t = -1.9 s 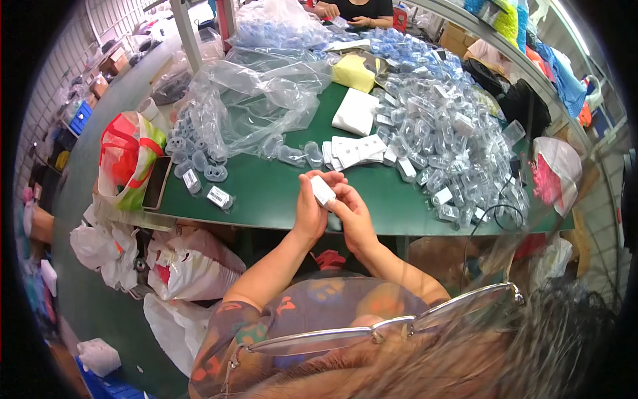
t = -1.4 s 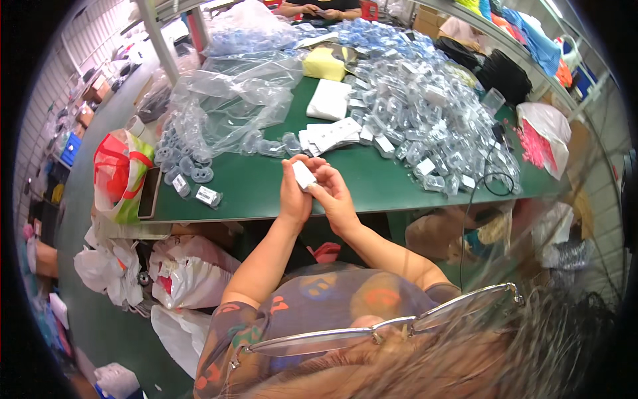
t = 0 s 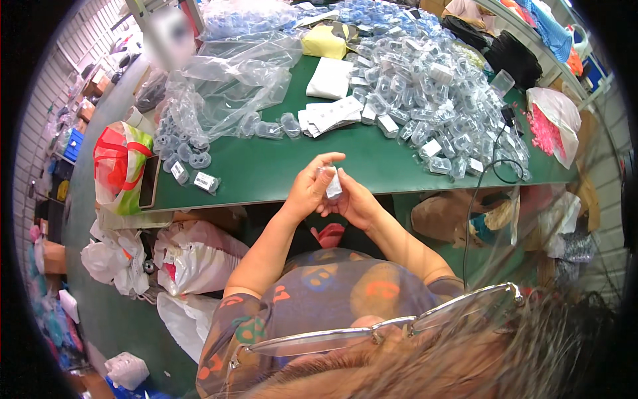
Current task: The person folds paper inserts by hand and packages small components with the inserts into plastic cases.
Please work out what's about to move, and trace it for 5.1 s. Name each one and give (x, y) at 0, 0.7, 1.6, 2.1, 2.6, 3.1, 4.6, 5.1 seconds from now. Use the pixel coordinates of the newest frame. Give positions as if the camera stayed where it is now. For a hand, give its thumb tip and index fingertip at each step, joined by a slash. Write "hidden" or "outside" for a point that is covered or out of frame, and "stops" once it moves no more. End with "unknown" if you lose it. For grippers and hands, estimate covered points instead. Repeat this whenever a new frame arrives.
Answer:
clear plastic component packet with white insert: (332, 184) (331, 172) (329, 174) (351, 142) hidden hidden hidden hidden
clear plastic component packet: (290, 125) (290, 125) (290, 125) (290, 125) (290, 125) (289, 127) (295, 163) (294, 164)
left hand: (328, 167)/(334, 154) (335, 202)/(319, 166) (328, 188)/(326, 175) (328, 206)/(333, 202) (268, 142)/(270, 136) (293, 140)/(296, 116) (303, 169)/(290, 156) (300, 168)/(290, 157)
right hand: (341, 170)/(320, 184) (344, 159)/(326, 154) (342, 165)/(324, 160) (361, 136)/(346, 134) (427, 70)/(408, 65) (372, 110)/(362, 111) (329, 127)/(326, 121) (330, 116)/(333, 114)

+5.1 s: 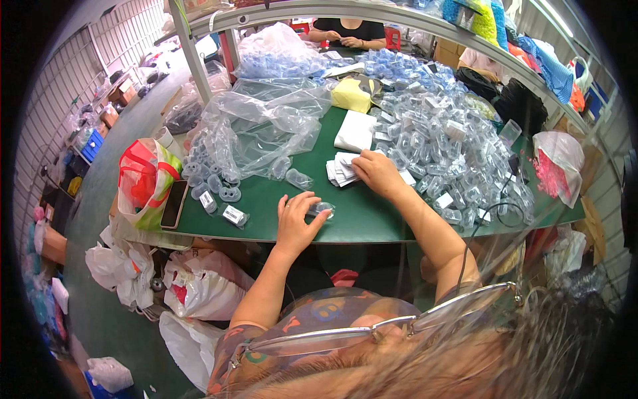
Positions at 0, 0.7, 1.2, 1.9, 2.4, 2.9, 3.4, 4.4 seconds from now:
white printed paper insert: (346, 165) (346, 164) (356, 165) (360, 162) (359, 164) (370, 174) (343, 215) (348, 226)
left hand: (326, 213)/(317, 203) (326, 166)/(324, 161) (349, 178)/(346, 164) (345, 167)/(343, 162) (345, 182)/(345, 177) (327, 202)/(326, 203) (336, 217)/(342, 207) (334, 233)/(341, 220)
right hand: (355, 168)/(358, 166) (353, 169)/(357, 163) (362, 171)/(360, 167) (359, 172)/(358, 167) (362, 166)/(365, 165) (382, 174)/(380, 170) (357, 234)/(358, 229) (357, 222)/(353, 221)

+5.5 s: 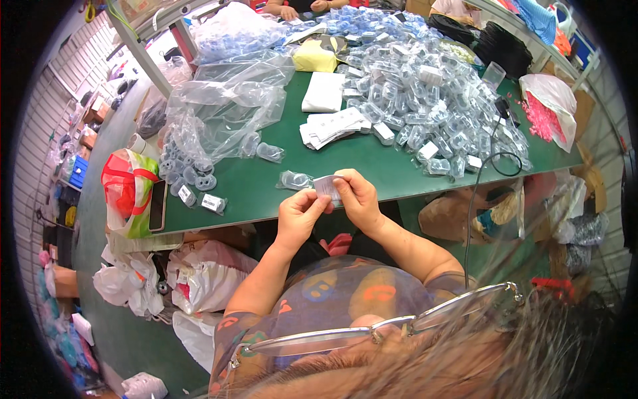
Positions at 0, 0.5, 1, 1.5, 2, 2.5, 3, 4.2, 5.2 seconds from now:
white printed paper insert: (327, 190) (323, 190) (320, 196) (314, 190) (319, 189) (318, 189) (324, 199) (319, 197) (326, 214)
left hand: (325, 200)/(327, 197) (335, 203)/(334, 217) (320, 194)/(321, 192) (308, 186)/(316, 181) (306, 196)/(320, 184) (312, 194)/(319, 187) (314, 191)/(319, 198) (312, 195)/(317, 213) (317, 212)/(319, 213)
right hand: (335, 183)/(334, 181) (332, 180)/(329, 178) (330, 186)/(324, 186) (332, 198)/(326, 192) (331, 185)/(333, 182) (327, 188)/(329, 187) (323, 189)/(329, 194) (328, 185)/(325, 202) (335, 210)/(334, 208)

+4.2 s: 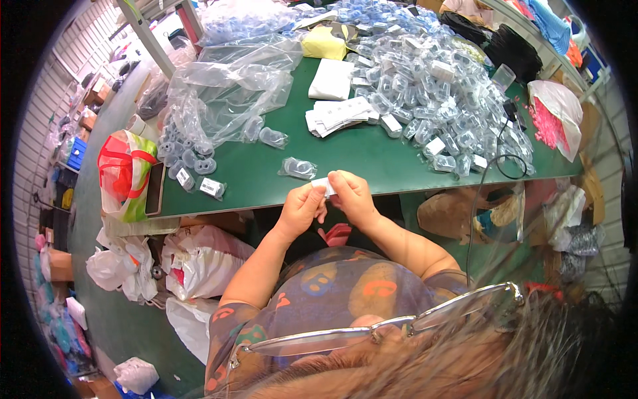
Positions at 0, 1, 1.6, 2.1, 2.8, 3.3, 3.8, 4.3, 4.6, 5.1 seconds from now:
clear plastic component packet: (298, 169) (298, 169) (303, 171) (314, 179) (312, 181) (319, 181) (316, 173) (325, 171) (326, 168) (321, 173)
white printed paper insert: (323, 187) (328, 204) (355, 170) (335, 183) (331, 190) (334, 190) (334, 183) (342, 176) (339, 172) (336, 182)
left hand: (316, 185)/(319, 203) (319, 201)/(321, 203) (299, 179)/(298, 166) (293, 168)/(300, 165) (315, 178)/(310, 165) (328, 178)/(312, 166) (320, 169)/(321, 163) (333, 172)/(335, 163) (338, 173)/(337, 161) (327, 170)/(329, 163)
right hand: (332, 175)/(328, 192) (337, 201)/(337, 199) (363, 172)/(363, 171) (348, 182)/(347, 177) (341, 191)/(341, 185) (337, 191)/(340, 186) (341, 186)/(344, 182) (348, 180)/(350, 178) (351, 176)/(352, 172) (344, 185)/(345, 180)

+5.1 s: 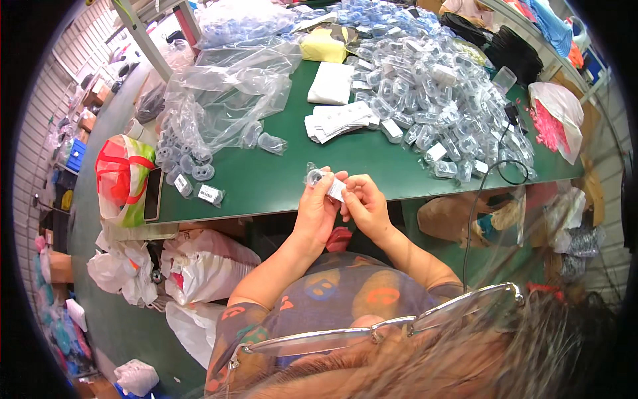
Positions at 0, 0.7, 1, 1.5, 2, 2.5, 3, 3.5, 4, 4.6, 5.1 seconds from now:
white printed paper insert: (336, 190) (338, 190) (333, 187) (325, 183) (324, 187) (326, 185) (325, 182) (323, 181) (330, 178) stops
left hand: (327, 177)/(328, 169) (333, 180)/(330, 168) (337, 184)/(330, 167) (331, 177)/(325, 166) (325, 177)/(323, 166) (316, 172)/(324, 167) (314, 174)/(325, 168) (305, 169)/(323, 158) (331, 180)/(329, 160) (331, 193)/(330, 171) (317, 193)/(324, 184)
right hand: (344, 192)/(345, 187) (345, 197)/(346, 193) (344, 195)/(346, 190) (335, 192)/(337, 182) (340, 197)/(340, 191) (335, 200)/(339, 191) (331, 199)/(341, 192) (336, 197)/(337, 188) (349, 193)/(350, 188) (344, 194)/(343, 189) (335, 201)/(333, 194)

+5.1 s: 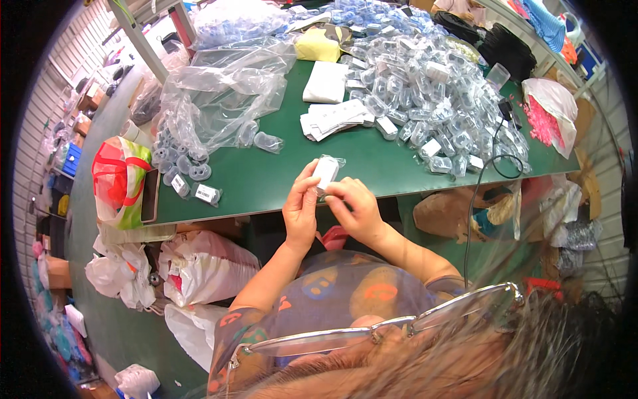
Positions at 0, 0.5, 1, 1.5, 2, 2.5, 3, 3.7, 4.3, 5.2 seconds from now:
clear plastic component packet: (326, 176) (334, 177) (323, 185) (331, 182) (337, 185) (340, 183) (348, 185) (339, 189) (338, 191) (330, 184)
white printed paper insert: (325, 174) (334, 177) (323, 182) (332, 180) (337, 184) (339, 181) (347, 182) (338, 187) (340, 189) (334, 183)
left hand: (314, 190)/(321, 181) (327, 196)/(329, 190) (313, 196)/(313, 192) (326, 209)/(321, 194) (332, 211)/(326, 195) (342, 220)/(330, 195) (356, 225)/(341, 194) (326, 205)/(328, 204) (318, 197)/(316, 189) (328, 196)/(323, 172)
right hand: (332, 198)/(330, 190) (343, 170)/(332, 171) (338, 167)/(325, 167) (345, 158)/(331, 167) (352, 160)/(332, 168) (361, 167)/(336, 160) (367, 176)/(340, 160) (354, 172)/(332, 157) (343, 190)/(337, 167) (339, 193)/(335, 170)

